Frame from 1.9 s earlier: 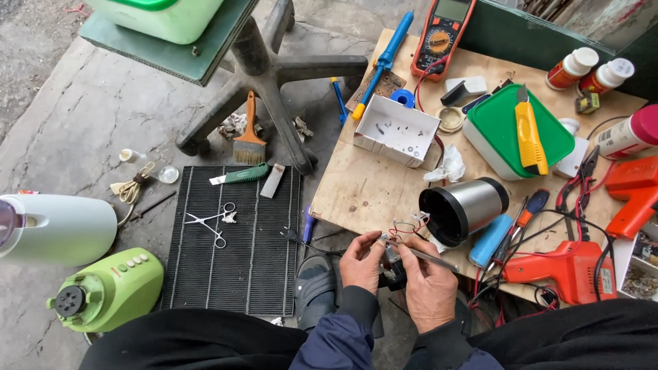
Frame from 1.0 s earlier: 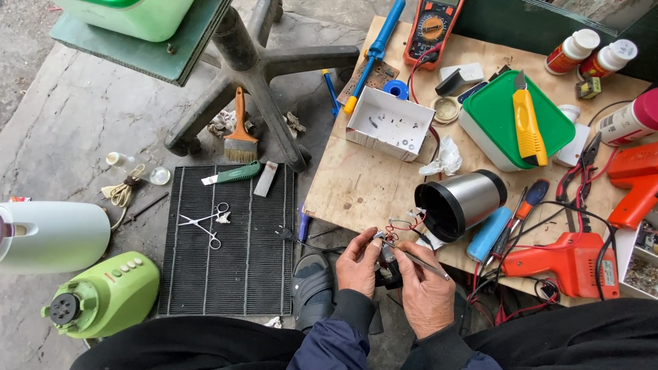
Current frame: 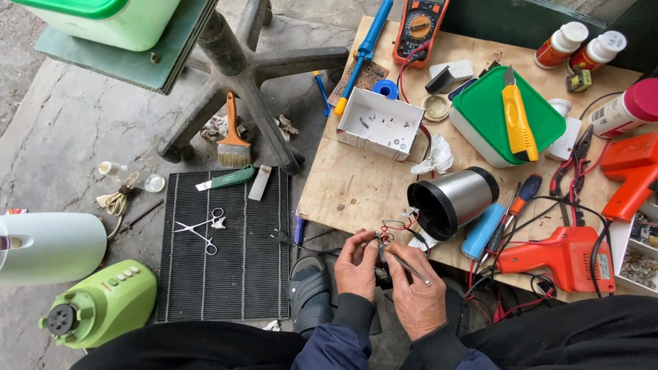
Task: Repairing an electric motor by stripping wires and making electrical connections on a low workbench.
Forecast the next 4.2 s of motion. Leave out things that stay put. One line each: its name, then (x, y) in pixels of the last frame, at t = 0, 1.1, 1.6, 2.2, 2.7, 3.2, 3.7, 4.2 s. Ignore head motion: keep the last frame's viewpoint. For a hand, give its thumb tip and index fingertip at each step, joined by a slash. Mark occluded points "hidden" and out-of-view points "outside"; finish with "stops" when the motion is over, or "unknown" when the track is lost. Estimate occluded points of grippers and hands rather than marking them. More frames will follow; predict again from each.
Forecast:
metal tweezers: (407, 266) (391, 263) (387, 264) (387, 267) (388, 271) (364, 259) (327, 230) (333, 217)
right hand: (387, 264)/(387, 245) (413, 254)/(407, 238) (391, 237)/(388, 239) (391, 239)/(389, 242) (389, 239)/(386, 239) (389, 240)/(388, 241) (390, 242)/(388, 241) (390, 236)/(388, 240)

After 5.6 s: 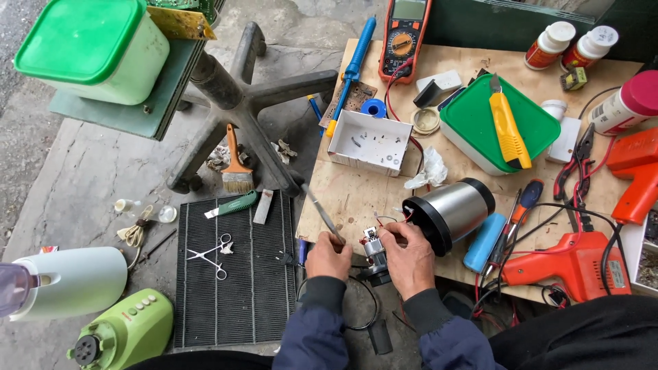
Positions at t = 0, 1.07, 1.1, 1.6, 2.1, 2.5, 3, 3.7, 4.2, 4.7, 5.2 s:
metal tweezers: (322, 212) (318, 215) (321, 216) (335, 216) (328, 208) (330, 207) (326, 207) (350, 221) (354, 218) (365, 223) (362, 216)
left hand: (349, 246)/(339, 246) (340, 222)/(322, 217) (344, 225)/(323, 217) (362, 233)/(342, 218) (352, 217)/(342, 211) (354, 216)/(346, 210) (343, 220)/(335, 213) (371, 232)/(365, 237) (365, 233)/(361, 226) (374, 234)/(370, 227) (374, 229)/(373, 236)

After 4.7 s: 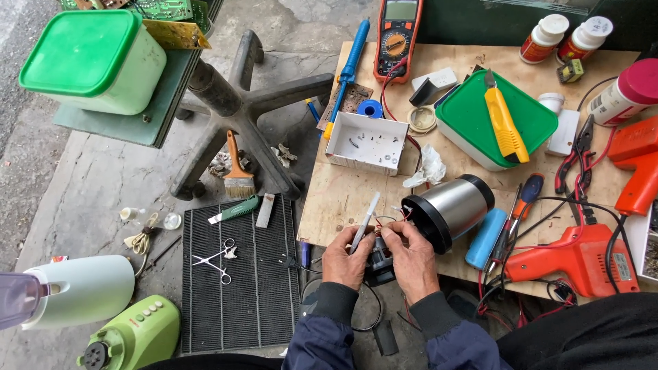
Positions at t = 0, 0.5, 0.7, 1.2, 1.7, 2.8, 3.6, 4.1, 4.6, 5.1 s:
metal tweezers: (364, 222) (361, 216) (358, 213) (358, 211) (358, 211) (351, 211) (343, 212) (350, 216) stops
left hand: (374, 233)/(369, 226) (374, 229)/(373, 235) (369, 229)/(369, 239) (368, 229)/(369, 239) (368, 229)/(368, 241) (362, 227)/(367, 237) (359, 228)/(362, 231) (362, 228)/(365, 243) (362, 227)/(368, 236) (361, 226)/(369, 234)
right hand: (386, 232)/(385, 228) (379, 235)/(379, 233) (376, 235)/(376, 232) (376, 233)/(379, 234) (378, 233)/(377, 233) (589, 241)/(570, 239) (441, 290)/(439, 294) (378, 327)/(378, 323) unknown

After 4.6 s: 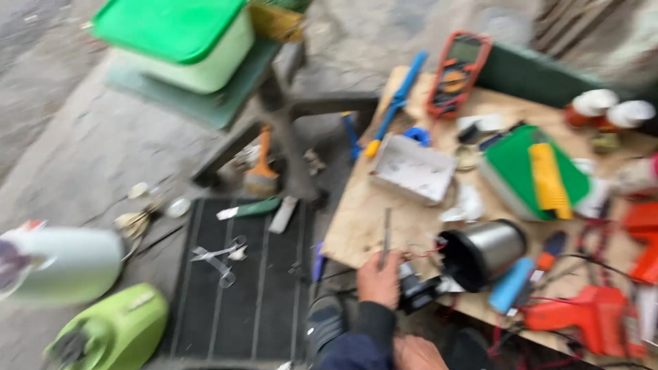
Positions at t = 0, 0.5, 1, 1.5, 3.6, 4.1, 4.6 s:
metal tweezers: (386, 236) (390, 237) (384, 232) (373, 227) (383, 228) (381, 226) hidden
small electric motor with black base: (416, 289) (418, 289) (410, 283) (395, 278) (406, 283) (402, 282) (382, 279)
left hand: (397, 253)/(400, 262) (401, 252)/(405, 261) (395, 250)/(399, 257) (378, 245)/(380, 252) (392, 246)/(392, 249) (389, 246)/(388, 249) (365, 272)/(373, 242)

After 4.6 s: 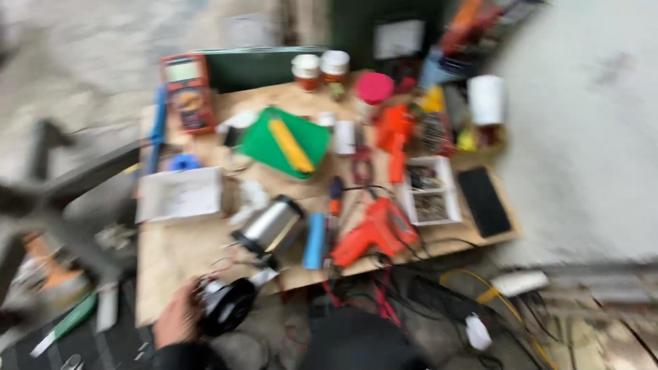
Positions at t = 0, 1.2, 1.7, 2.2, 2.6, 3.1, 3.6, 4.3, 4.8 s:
yellow utility knife: (290, 144) (290, 144) (290, 144) (290, 144) (290, 144) (290, 144) (277, 134) (232, 303) (235, 287)
left hand: (203, 309)/(200, 277) (205, 280)/(208, 283) (204, 282)/(209, 286) (200, 282)/(202, 295) (194, 284)/(205, 286) (195, 284)/(207, 288) (197, 284)/(206, 286) (197, 282)/(202, 295) (195, 282)/(200, 298)

